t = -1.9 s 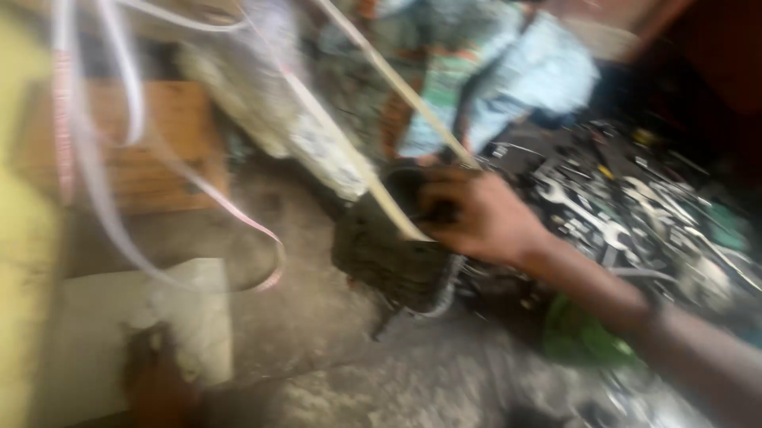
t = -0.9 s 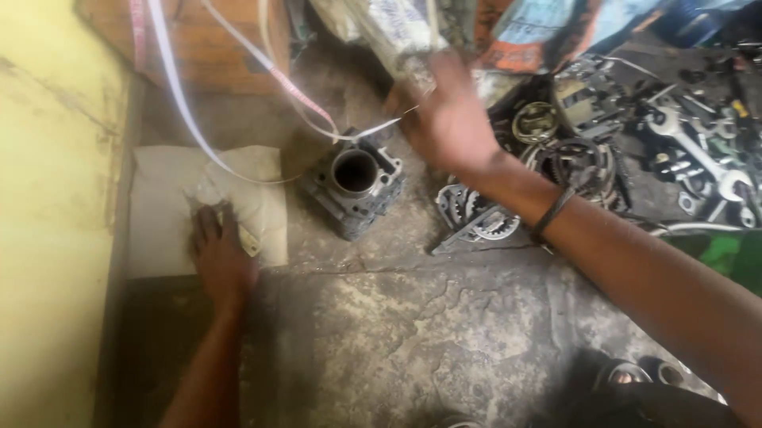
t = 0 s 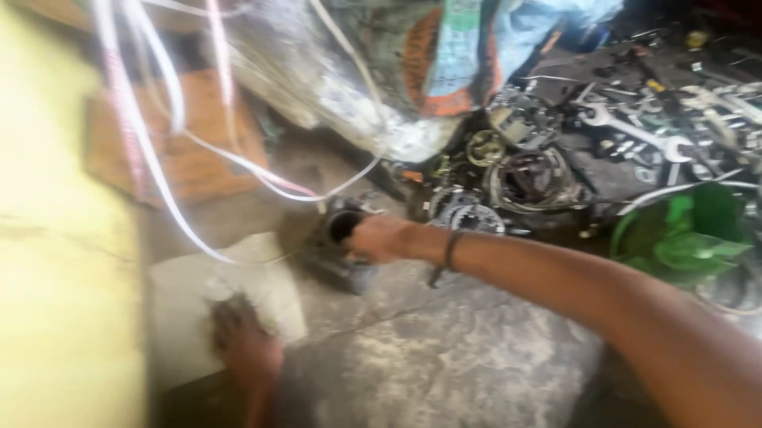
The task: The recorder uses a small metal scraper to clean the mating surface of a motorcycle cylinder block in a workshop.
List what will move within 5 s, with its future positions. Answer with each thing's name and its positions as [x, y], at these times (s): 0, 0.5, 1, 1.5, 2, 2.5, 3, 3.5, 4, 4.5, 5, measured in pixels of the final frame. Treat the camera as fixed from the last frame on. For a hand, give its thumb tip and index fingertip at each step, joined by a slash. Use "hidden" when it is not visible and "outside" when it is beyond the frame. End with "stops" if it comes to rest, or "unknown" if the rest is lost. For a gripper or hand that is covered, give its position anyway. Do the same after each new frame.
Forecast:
motorcycle cylinder block: [345, 244] [568, 240] outside outside outside outside outside outside outside outside outside
flat metal scraper: hidden hidden hidden [606, 351] [631, 394] [673, 416] [715, 388] outside [743, 401] [721, 379] [738, 412]
white plastic sheet: [224, 307] [212, 242] [509, 353] [615, 407] stops
left hand: [271, 321]/[238, 295] [288, 322]/[274, 286] [556, 398]/[569, 383] [594, 379]/[594, 371] [622, 422]/[622, 406] outside/[659, 419] [720, 412]/[711, 407] outside/[754, 425] outside/[749, 421] [735, 406]/[734, 396] [745, 419]/[735, 421]
right hand: [353, 255]/[357, 248] [560, 195]/[565, 203] outside outside outside outside outside outside outside outside outside

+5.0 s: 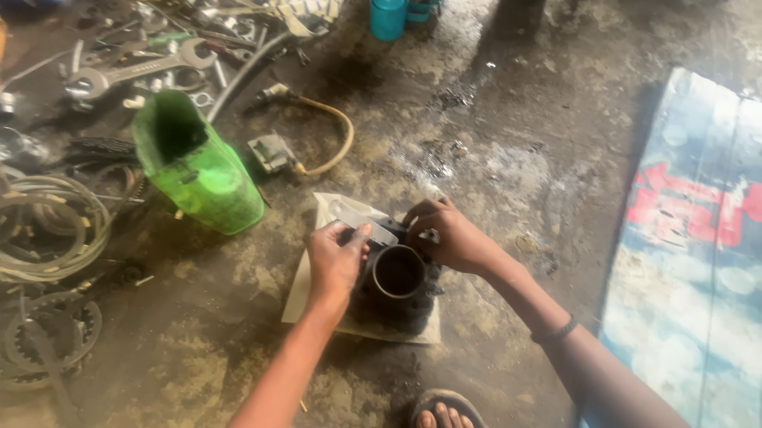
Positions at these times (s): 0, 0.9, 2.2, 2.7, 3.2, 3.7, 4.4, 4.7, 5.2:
motorcycle cylinder block: [396, 276] [386, 281] [374, 292] [367, 275] [356, 262] [363, 259] [361, 261] stops
flat metal scraper: [363, 225] [357, 222] [317, 278] [313, 256] [322, 252] [318, 254] [311, 263] [313, 273] [318, 286]
left hand: [370, 225]/[369, 233] [351, 219]/[348, 225] [325, 280]/[322, 276] [322, 260]/[315, 262] [333, 258]/[327, 262] [333, 260]/[325, 264] [330, 269]/[325, 269] [318, 273]/[319, 277] [328, 284]/[327, 281]
right hand: [415, 245]/[407, 242] [411, 250]/[437, 222] [377, 262]/[330, 234] [364, 238]/[355, 228] [371, 303]/[368, 221] [371, 288]/[381, 215] [372, 287]/[386, 218] [380, 292]/[390, 222] [381, 288]/[387, 222]

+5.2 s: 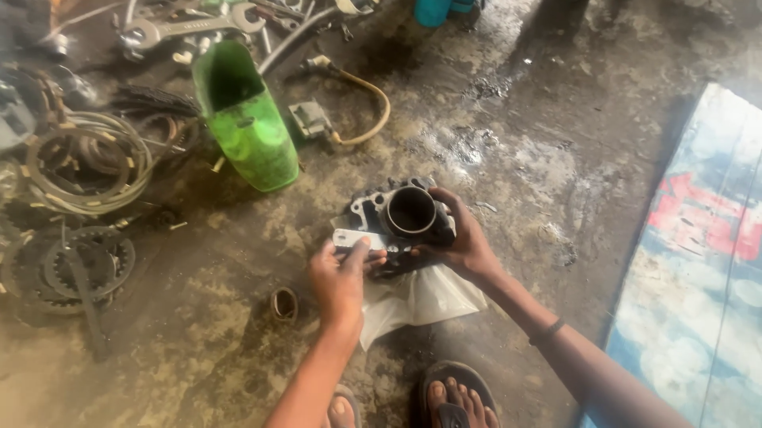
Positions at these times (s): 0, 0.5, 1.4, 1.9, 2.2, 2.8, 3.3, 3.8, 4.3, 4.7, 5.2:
flat metal scraper: [361, 240] [381, 253] [408, 255] [425, 265] [430, 267] [443, 256] [440, 253] [457, 321] [311, 228] [315, 212] [340, 195]
dark gasket piece: hidden hidden hidden hidden hidden [448, 227] [451, 225] [455, 219] [475, 193] [535, 164] [535, 164]
left hand: [371, 239]/[370, 237] [384, 254]/[387, 250] [413, 263]/[417, 264] [424, 268]/[445, 287] [430, 263]/[455, 274] [447, 265]/[465, 267] [443, 257]/[461, 257] [450, 337]/[458, 338] [318, 242]/[314, 238] [313, 213]/[309, 203] [344, 193]/[345, 196]
right hand: [418, 253]/[431, 190] [425, 251]/[430, 193] [441, 244]/[442, 206] [443, 239]/[443, 208] [441, 240]/[441, 214] [439, 228]/[442, 213] [439, 224]/[443, 209] [439, 225]/[439, 209] [492, 162]/[488, 152] [432, 219]/[427, 177] [394, 261]/[373, 218]

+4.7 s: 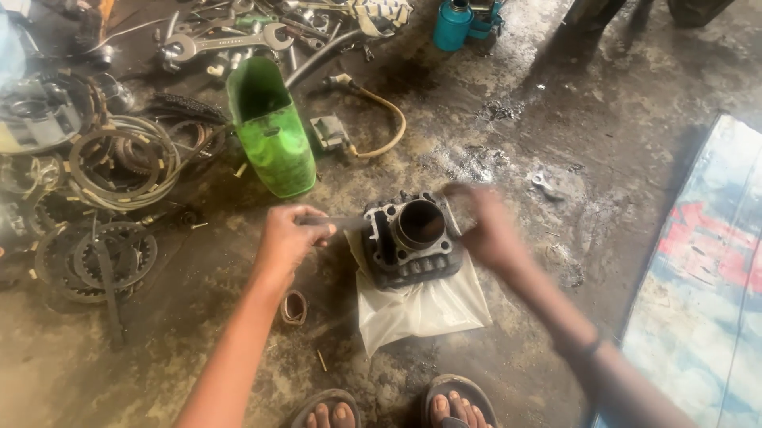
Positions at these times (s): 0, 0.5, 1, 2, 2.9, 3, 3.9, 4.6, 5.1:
motorcycle cylinder block: [411, 240] [407, 240] [401, 235] [401, 239] [399, 237] [397, 246] [421, 269] stops
flat metal scraper: [333, 222] [357, 208] [365, 213] [359, 260] [313, 239] [314, 235] [387, 253] stops
left hand: [331, 223]/[328, 214] [361, 206]/[362, 209] [364, 208]/[364, 210] [367, 258]/[366, 257] [299, 238]/[299, 232] [303, 234]/[303, 227] [381, 260]/[378, 261] [384, 249]/[375, 255] [382, 252]/[374, 256]
right hand: [445, 235]/[441, 194] [406, 274]/[387, 231] [398, 276]/[387, 209] [405, 280]/[393, 207] [398, 246]/[419, 201] [404, 258]/[414, 205] [443, 213]/[435, 212] [418, 211]/[417, 212] [418, 211]/[416, 215]

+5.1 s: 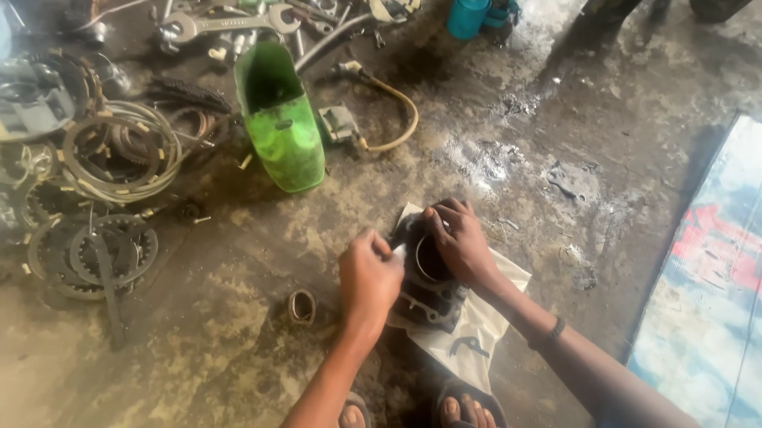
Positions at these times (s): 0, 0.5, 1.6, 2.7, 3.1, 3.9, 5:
motorcycle cylinder block: [429, 270] [428, 274] [431, 269] [425, 270] [420, 273] [437, 251] [449, 255]
flat metal scraper: [398, 253] [400, 252] [401, 250] [400, 232] [405, 224] [397, 240] [424, 231]
left hand: [393, 257]/[385, 260] [391, 250]/[386, 252] [399, 250]/[392, 253] [386, 229]/[388, 231] [406, 220]/[398, 214] [392, 235]/[397, 229] [413, 240]/[416, 234]
right hand: [429, 214]/[426, 217] [429, 216]/[425, 218] [431, 211]/[429, 213] [442, 219]/[440, 215] [424, 237]/[442, 220] [451, 272]/[444, 215] [444, 279]/[443, 225]

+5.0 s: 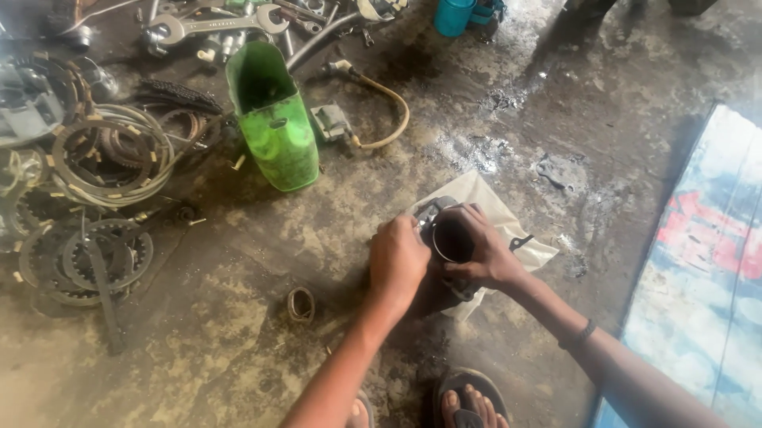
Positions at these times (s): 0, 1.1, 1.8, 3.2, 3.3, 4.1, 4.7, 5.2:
motorcycle cylinder block: [448, 247] [448, 246] [465, 237] stops
flat metal scraper: [423, 224] hidden [401, 205] [435, 250] [429, 235] [431, 244] [431, 248] [437, 254]
left hand: [412, 233]/[414, 226] [396, 223]/[401, 214] [385, 228]/[392, 227] [428, 247]/[426, 252] [425, 236]/[422, 242] [428, 237]/[425, 243] [426, 246]/[424, 253] [432, 252]/[428, 256]
right hand: [443, 271]/[441, 218] [448, 247]/[471, 214] [475, 268]/[457, 206] [472, 267]/[463, 208] stops

